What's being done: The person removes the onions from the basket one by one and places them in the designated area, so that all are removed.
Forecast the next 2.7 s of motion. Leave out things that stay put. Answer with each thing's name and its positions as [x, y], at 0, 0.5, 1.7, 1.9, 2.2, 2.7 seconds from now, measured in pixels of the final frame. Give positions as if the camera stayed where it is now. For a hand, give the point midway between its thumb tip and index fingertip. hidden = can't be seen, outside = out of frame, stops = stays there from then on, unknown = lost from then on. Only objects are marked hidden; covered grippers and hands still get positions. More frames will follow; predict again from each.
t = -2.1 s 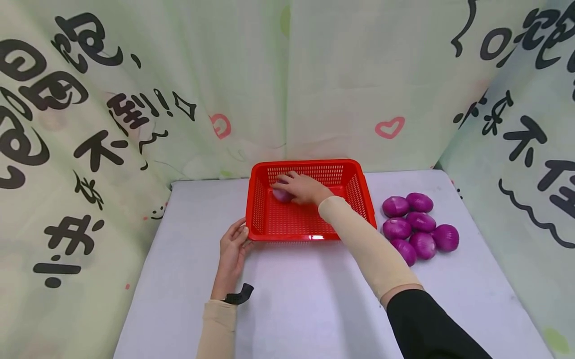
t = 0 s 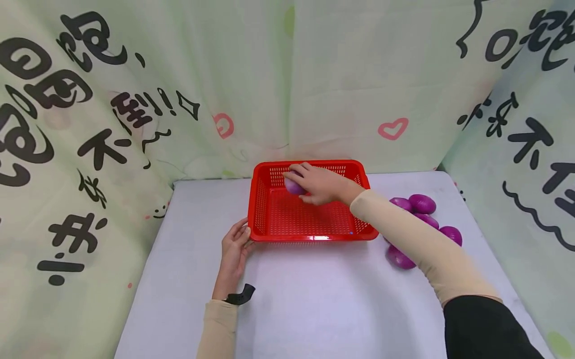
pale purple onion: [295, 183] [327, 173] [432, 190] [442, 194] [458, 203] [448, 215]
right hand: [300, 186] [327, 175] [431, 182] [445, 184] [462, 193] [452, 205]

